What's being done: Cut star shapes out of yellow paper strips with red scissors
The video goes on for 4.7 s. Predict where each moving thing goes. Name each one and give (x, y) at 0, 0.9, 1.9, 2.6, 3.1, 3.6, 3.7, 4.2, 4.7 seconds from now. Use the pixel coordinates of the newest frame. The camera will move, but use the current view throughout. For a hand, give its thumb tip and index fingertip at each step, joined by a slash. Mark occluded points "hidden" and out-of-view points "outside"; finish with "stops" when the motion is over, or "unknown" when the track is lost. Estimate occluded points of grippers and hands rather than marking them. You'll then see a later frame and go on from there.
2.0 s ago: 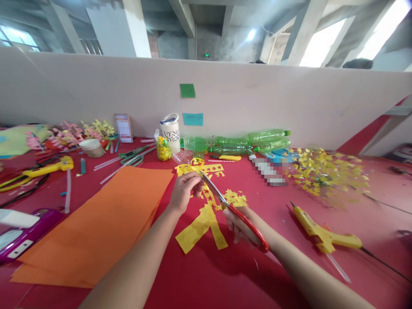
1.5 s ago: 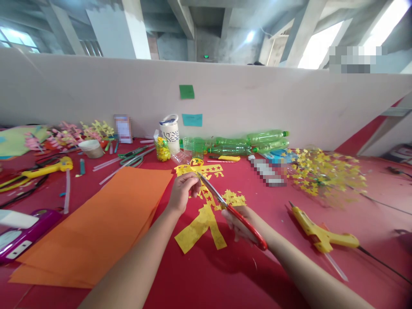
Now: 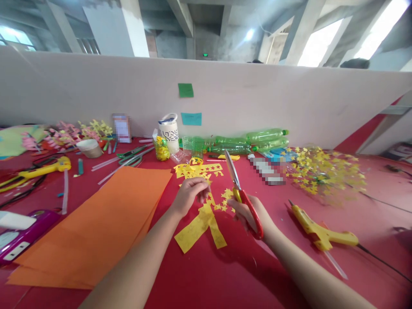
red-handled scissors: (241, 191) (246, 190) (242, 190) (230, 203) (248, 187) (237, 196) stops
narrow yellow paper strip: (216, 232) (216, 232) (214, 231) (225, 218) (230, 187) (213, 194) (213, 195) (212, 199) (209, 200)
wide yellow paper strip: (194, 230) (194, 230) (191, 233) (204, 226) (200, 242) (200, 247) stops
yellow paper scrap with star holes: (209, 197) (210, 196) (194, 175) stops
left hand: (208, 185)/(211, 193) (207, 191)/(209, 191) (208, 222)/(211, 210) (215, 204)/(209, 204) (217, 212)/(214, 210) (218, 197)/(213, 210) (219, 196)/(217, 209) (223, 201)/(221, 214) (223, 204)/(222, 218)
right hand: (227, 200)/(234, 209) (241, 197)/(243, 201) (237, 196)/(243, 202) (226, 209)/(234, 214) (238, 200)/(244, 205) (231, 209)/(236, 211) (232, 206)/(236, 209) (232, 210)/(232, 214) (232, 208)/(234, 211)

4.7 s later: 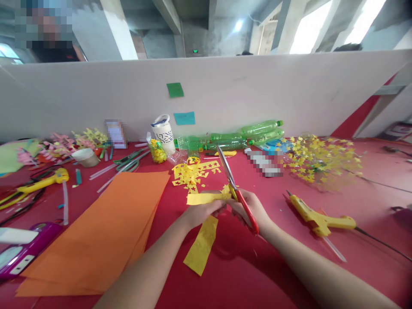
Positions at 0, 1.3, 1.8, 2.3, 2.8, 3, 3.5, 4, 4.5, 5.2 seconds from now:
red-handled scissors: (236, 191) (228, 202) (228, 202) (228, 203) stops
narrow yellow paper strip: (206, 198) (174, 181) (173, 177) (171, 175) (170, 175) (171, 175) (171, 176) (179, 189) (181, 191) (177, 189)
left hand: (221, 200)/(221, 214) (193, 176)/(196, 181) (192, 177)/(194, 183) (191, 178)/(192, 185) (190, 178)/(192, 185) (190, 178)/(191, 186) (189, 177)/(192, 184) (194, 175)/(198, 184) stops
right hand: (230, 204)/(232, 206) (220, 207)/(229, 223) (220, 205)/(231, 223) (220, 205)/(231, 224) (220, 206)/(233, 223) (220, 206)/(234, 223) (219, 206)/(233, 222) (219, 205)/(227, 225) (216, 206)/(226, 226) (215, 206)/(228, 224)

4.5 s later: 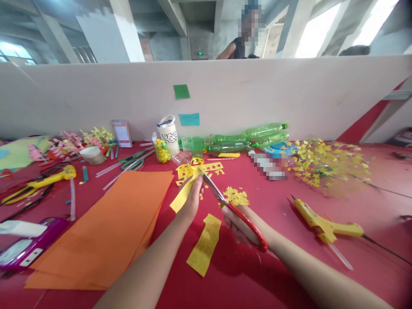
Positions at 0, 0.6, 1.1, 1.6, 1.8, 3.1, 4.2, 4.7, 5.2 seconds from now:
narrow yellow paper strip: (185, 191) (182, 189) (176, 166) (179, 163) (179, 163) (182, 162) (185, 160) stops
left hand: (200, 177)/(203, 184) (198, 176)/(203, 185) (193, 172)/(194, 179) (195, 173)/(195, 179) (194, 173)/(195, 180) (196, 174)/(195, 182) (194, 172)/(193, 182) (194, 175)/(190, 182) (194, 174)/(190, 182)

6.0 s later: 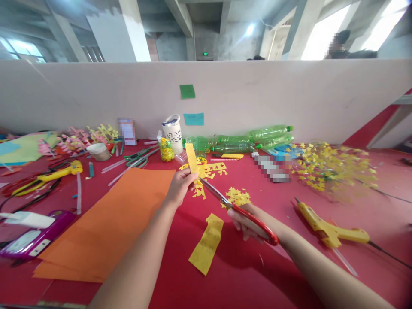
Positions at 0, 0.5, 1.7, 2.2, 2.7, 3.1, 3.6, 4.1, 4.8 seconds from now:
narrow yellow paper strip: (192, 160) (192, 160) (186, 169) (186, 169) (194, 158) (202, 157) (205, 158) (214, 159) (216, 161)
left hand: (199, 174)/(194, 181) (198, 174)/(194, 181) (203, 175)/(205, 184) (203, 175)/(204, 183) (199, 172)/(199, 177) (199, 173)/(198, 179) (201, 174)/(201, 180) stops

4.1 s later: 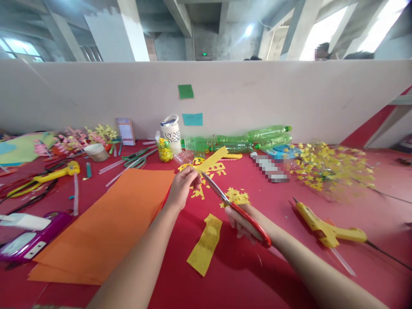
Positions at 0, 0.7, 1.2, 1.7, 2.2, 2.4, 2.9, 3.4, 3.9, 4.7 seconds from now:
narrow yellow paper strip: (212, 160) (214, 161) (214, 162) (212, 164) (199, 156) (200, 155) (201, 156) (201, 157) (213, 162) (219, 169)
left hand: (198, 172)/(199, 178) (199, 174)/(199, 180) (198, 173)/(199, 180) (197, 174)/(197, 181) (200, 176)/(201, 184) (200, 176)/(201, 185) (201, 177)/(202, 186) (201, 177)/(201, 185) (197, 173)/(198, 177) (200, 174)/(201, 181)

